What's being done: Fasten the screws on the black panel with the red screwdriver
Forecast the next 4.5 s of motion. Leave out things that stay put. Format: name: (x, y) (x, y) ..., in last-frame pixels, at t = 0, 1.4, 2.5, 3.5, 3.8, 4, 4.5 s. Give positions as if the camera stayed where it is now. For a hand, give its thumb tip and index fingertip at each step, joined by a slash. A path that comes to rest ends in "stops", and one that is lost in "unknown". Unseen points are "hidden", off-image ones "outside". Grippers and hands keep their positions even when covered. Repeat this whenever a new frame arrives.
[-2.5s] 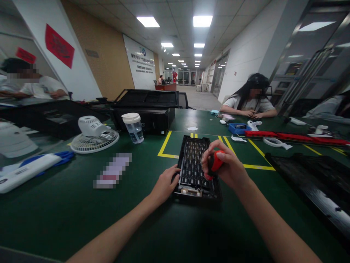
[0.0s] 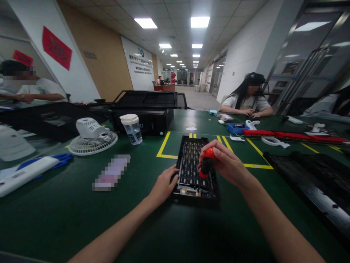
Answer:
right hand: (213, 150)/(208, 152) (213, 152)/(216, 154) (212, 153)/(206, 154) (210, 152)/(212, 154) (210, 153)/(211, 153) (210, 153)/(211, 153) (210, 153)/(215, 154)

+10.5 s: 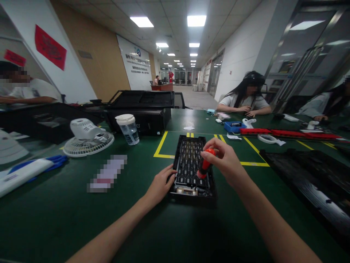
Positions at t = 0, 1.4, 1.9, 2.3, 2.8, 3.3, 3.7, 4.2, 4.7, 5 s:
red and black screwdriver: (205, 166) (202, 165) (202, 164) (201, 164) (200, 164) (200, 164) (199, 166) (205, 160) (223, 157) (229, 157)
left hand: (174, 175)/(178, 173) (174, 175)/(177, 173) (174, 175)/(177, 173) (174, 175)/(177, 173) (174, 175)/(177, 174) (174, 174)/(177, 173) (174, 175)/(178, 174) (175, 173)/(178, 167) (183, 167)/(185, 166) (182, 167)/(185, 168)
right hand: (201, 154)/(205, 151) (210, 152)/(201, 158) (210, 148)/(202, 152) (208, 150)/(200, 152) (207, 151)/(201, 151) (206, 152)/(202, 150) (204, 154)/(198, 152) (214, 145)/(205, 146) (232, 141)/(228, 141) (242, 136)/(238, 139)

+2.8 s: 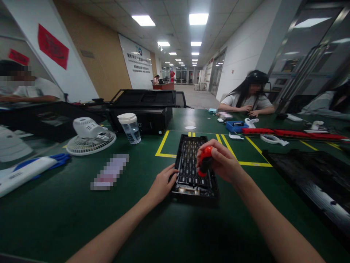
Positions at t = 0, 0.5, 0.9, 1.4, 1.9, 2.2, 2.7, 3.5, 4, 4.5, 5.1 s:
red and black screwdriver: (205, 164) (205, 164) (203, 165) (209, 160) (228, 157) (234, 156) (236, 159) (242, 159) (265, 169) (263, 173) (262, 175)
left hand: (177, 174)/(180, 173) (177, 174)/(180, 173) (176, 174)/(180, 173) (177, 172)/(180, 166) (186, 166)/(187, 165) (185, 167)/(187, 167) (185, 164)/(187, 167) (192, 180)/(193, 176) (198, 199)/(197, 193) (199, 203)/(197, 195) (199, 203)/(198, 196)
right hand: (212, 151)/(205, 150) (211, 152)/(206, 149) (209, 153)/(202, 151) (219, 144)/(209, 146) (237, 140)/(233, 140) (249, 136)/(244, 139) (251, 138)/(248, 140) (262, 134)/(255, 142) (320, 135)/(302, 150) (320, 143)/(302, 161) (320, 146)/(301, 164)

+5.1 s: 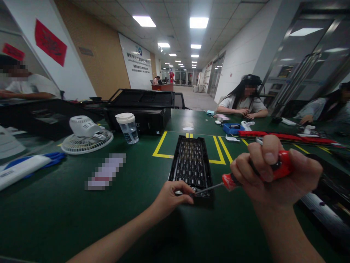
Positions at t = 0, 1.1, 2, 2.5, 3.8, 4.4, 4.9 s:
red and black screwdriver: (249, 174) (247, 181) (223, 167) (202, 158) (178, 159) (176, 160) (173, 163)
left hand: (194, 202)/(192, 196) (193, 200)/(195, 200) (171, 173)/(170, 169) (173, 175)/(171, 170) (172, 175)/(171, 171) stops
right hand: (296, 148)/(281, 164) (300, 162)/(281, 178) (250, 146)/(238, 152) (215, 140)/(210, 141) (182, 141)/(179, 145) (180, 142)/(177, 146) (180, 148)/(171, 150)

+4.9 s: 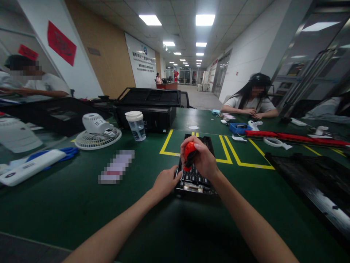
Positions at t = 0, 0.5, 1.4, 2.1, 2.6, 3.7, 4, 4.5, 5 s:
right hand: (196, 144)/(187, 147) (192, 149)/(181, 148) (194, 151)/(187, 148) (192, 150)/(189, 146) (189, 152)/(191, 148) (185, 154)/(194, 148) (185, 154)/(195, 148) (185, 152)/(197, 147) (189, 146)/(186, 143)

